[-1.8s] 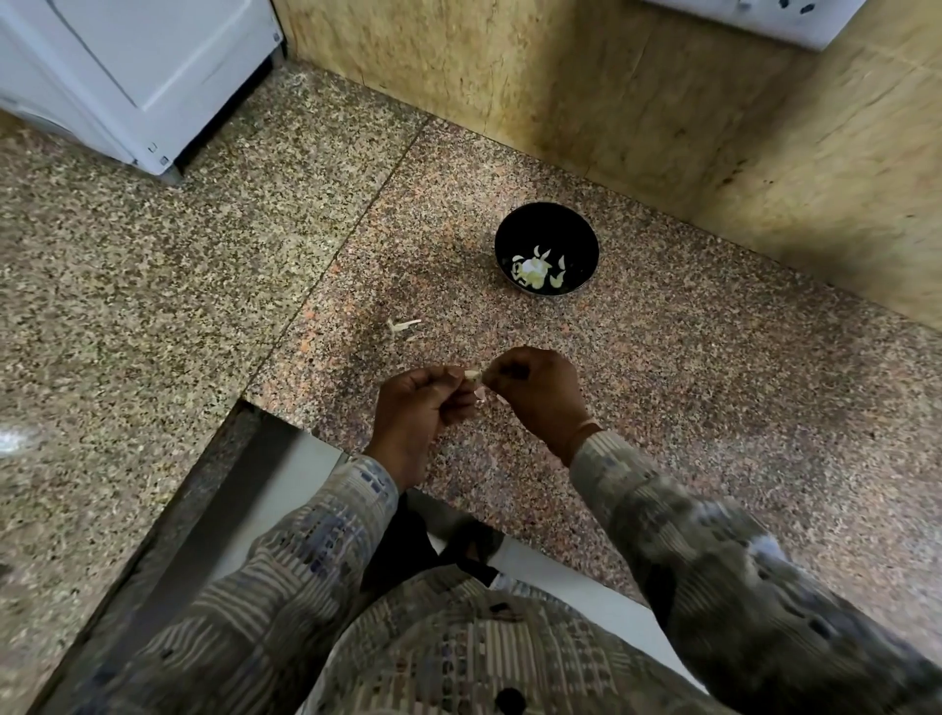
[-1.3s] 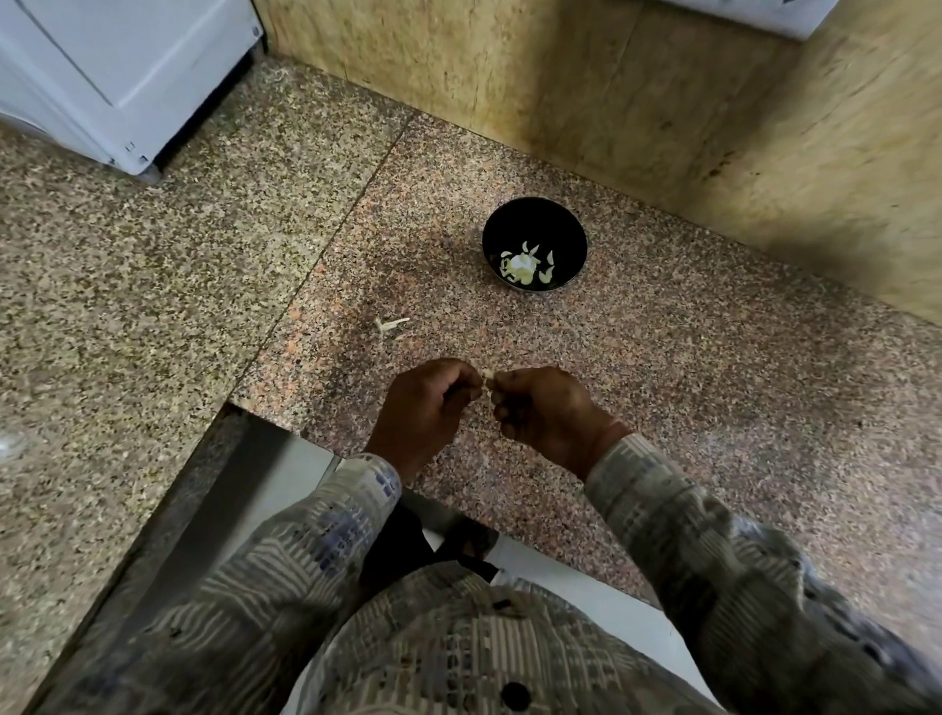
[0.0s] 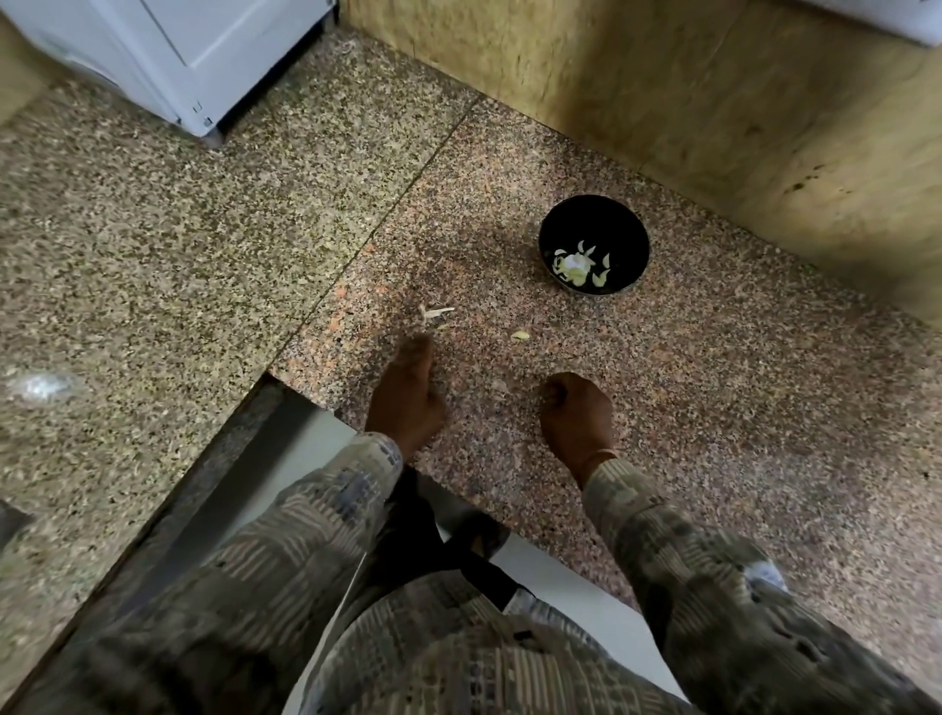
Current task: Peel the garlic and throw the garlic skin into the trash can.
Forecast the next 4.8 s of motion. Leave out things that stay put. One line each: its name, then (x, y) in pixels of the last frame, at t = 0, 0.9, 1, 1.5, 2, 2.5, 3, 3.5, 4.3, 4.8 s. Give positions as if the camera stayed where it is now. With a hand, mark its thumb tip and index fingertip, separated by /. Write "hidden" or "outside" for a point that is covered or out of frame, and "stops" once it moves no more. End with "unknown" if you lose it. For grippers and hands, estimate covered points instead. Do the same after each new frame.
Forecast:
bits of garlic skin: hidden hidden hidden hidden hidden (450, 492) (147, 614) outside outside hidden
left hand: (430, 395)/(418, 333) (440, 452)/(441, 400) (447, 462)/(451, 411) (440, 460)/(451, 423) (415, 463)/(435, 434) (372, 489)/(408, 466) (81, 614)/(162, 535) outside outside outside
right hand: (560, 399)/(546, 389) (507, 435)/(496, 397) (514, 435)/(508, 414) (520, 455)/(520, 459) (529, 448)/(529, 436) (444, 505)/(439, 485) (170, 620)/(126, 629) outside outside outside

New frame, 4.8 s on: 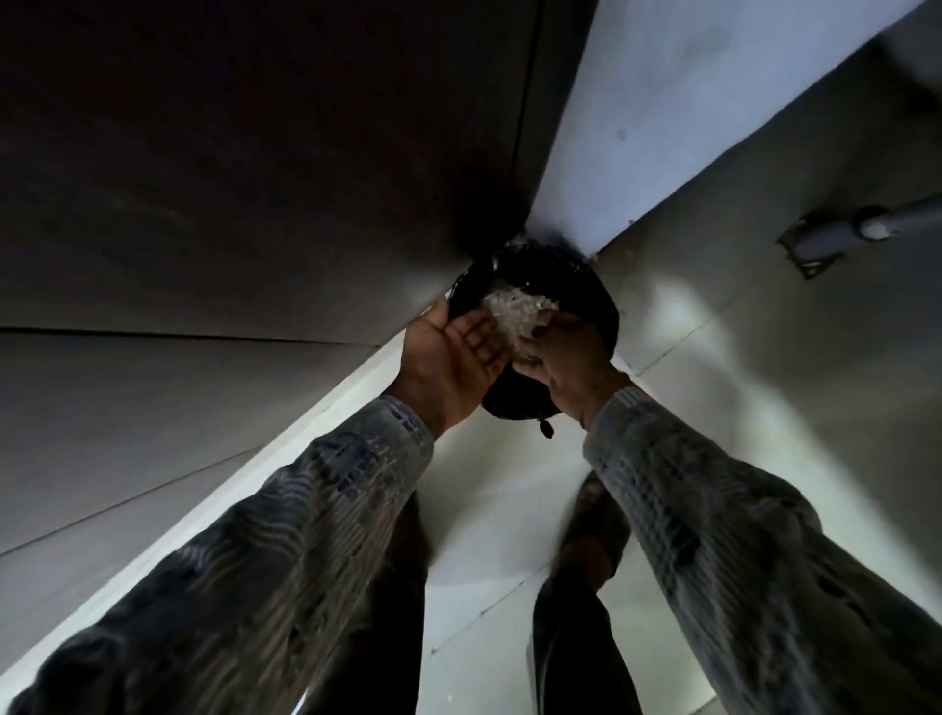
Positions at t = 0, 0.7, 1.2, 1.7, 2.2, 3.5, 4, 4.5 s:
left hand: (443, 301)/(495, 316) (454, 309)/(506, 314) (489, 303)/(511, 303) (478, 318)/(537, 321) (430, 363)/(505, 357) (442, 296)/(504, 305) (434, 269)/(482, 268) (513, 253)/(544, 254)
right hand: (525, 328)/(522, 323) (504, 303)/(491, 285) (480, 297)/(462, 311) (515, 297)/(498, 297) (515, 309)/(502, 316) (500, 380)/(478, 303) (500, 348)/(513, 270) (553, 384)/(541, 252)

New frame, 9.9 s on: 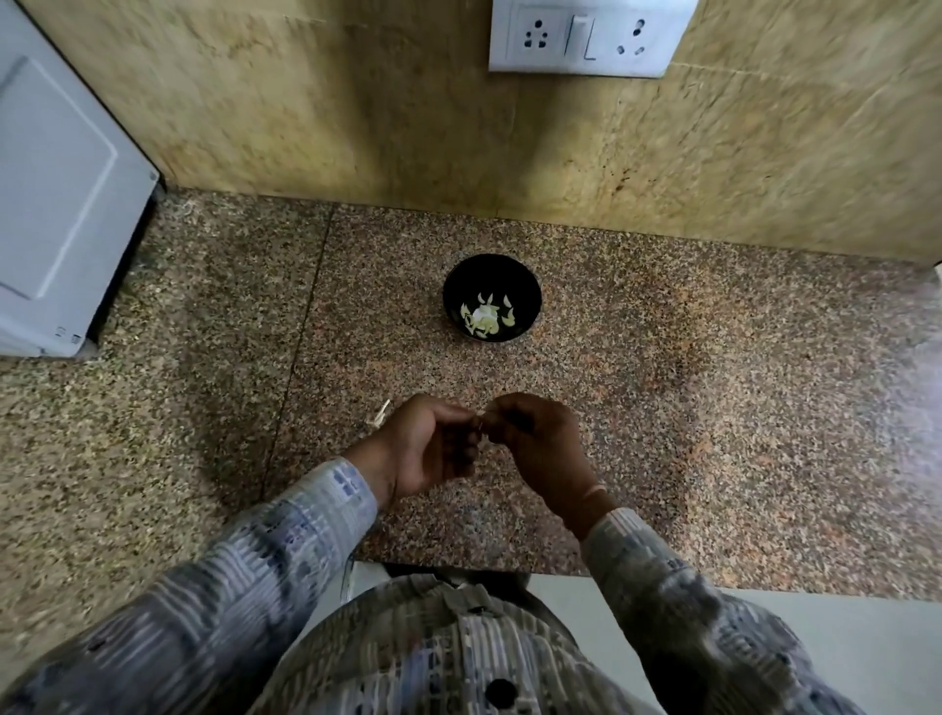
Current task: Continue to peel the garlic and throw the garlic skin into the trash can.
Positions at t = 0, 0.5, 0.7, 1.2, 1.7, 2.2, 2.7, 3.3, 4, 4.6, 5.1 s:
small thin garlic clove: (481, 422) (513, 420) (521, 414) (521, 406) (499, 405) (472, 380) (469, 398) hidden hidden hidden hidden
scrap of garlic skin: hidden hidden hidden hidden hidden (451, 403) (455, 427) (460, 455) outside outside hidden
left hand: (472, 420)/(482, 428) (498, 423)/(511, 433) (508, 416)/(525, 424) (501, 408)/(520, 418) (489, 409)/(498, 426) (444, 407)/(450, 409) (418, 452)/(421, 458) (454, 467)/(464, 467) outside outside outside
right hand: (496, 419)/(492, 419) (524, 420)/(521, 426) (539, 417)/(537, 425) (540, 413)/(536, 393) (514, 411)/(507, 408) (481, 396)/(478, 385) (472, 410)/(474, 400) (473, 464)/(462, 445) outside outside outside

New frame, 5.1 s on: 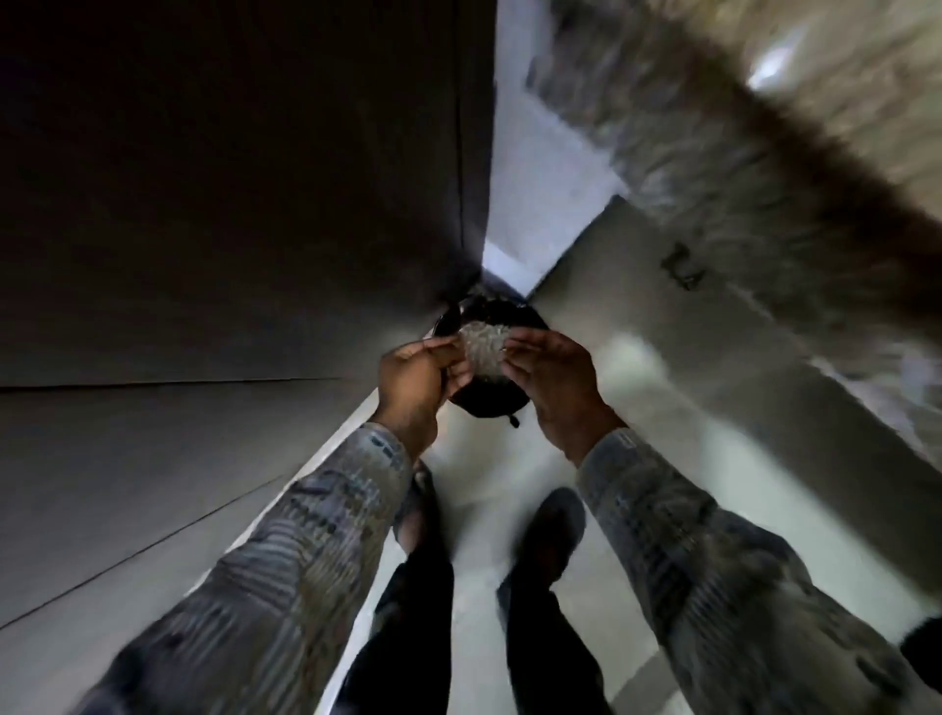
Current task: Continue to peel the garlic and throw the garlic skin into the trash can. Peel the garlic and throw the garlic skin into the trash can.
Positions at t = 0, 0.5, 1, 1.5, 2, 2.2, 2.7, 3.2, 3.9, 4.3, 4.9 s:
left hand: (460, 355)/(462, 351) (442, 365)/(448, 357) (451, 359)/(457, 351) (479, 400)/(474, 359) (669, 589)/(687, 412) unknown
right hand: (523, 355)/(510, 344) (485, 362)/(487, 356) (467, 347)/(482, 350) (510, 384)/(501, 345) outside/(853, 509) unknown

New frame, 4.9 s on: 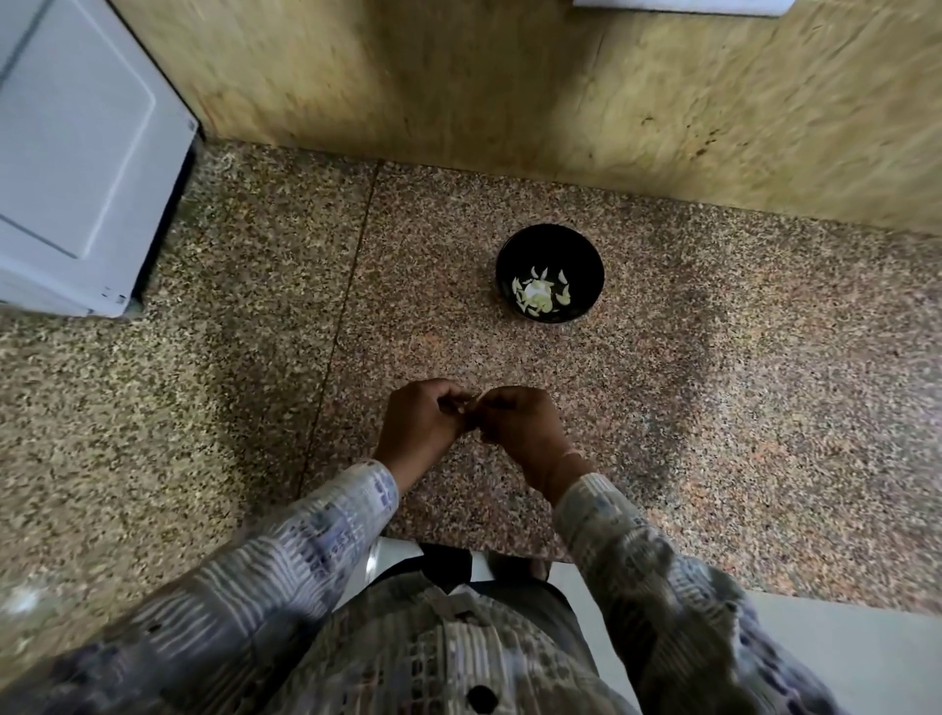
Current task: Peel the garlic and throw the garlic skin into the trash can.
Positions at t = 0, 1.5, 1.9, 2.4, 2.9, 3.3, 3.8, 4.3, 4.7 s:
tiny garlic clove: hidden hidden (504, 451) (511, 446) (509, 451) (509, 455) (507, 460) (533, 433) (541, 421)
left hand: (481, 421)/(473, 406) (477, 429)/(480, 437) (495, 454)/(498, 457) (505, 446)/(499, 452) (497, 451)/(500, 450) (498, 450)/(501, 451) (498, 455)/(503, 456) (516, 423)/(520, 429) (531, 421)/(540, 425)
right hand: (473, 414)/(473, 416) (514, 435)/(512, 433) (510, 457)/(509, 452) (521, 446)/(518, 456) (516, 443)/(524, 442) (514, 443)/(518, 442) (518, 452)/(515, 455) (547, 426)/(543, 438) (557, 428)/(553, 429)

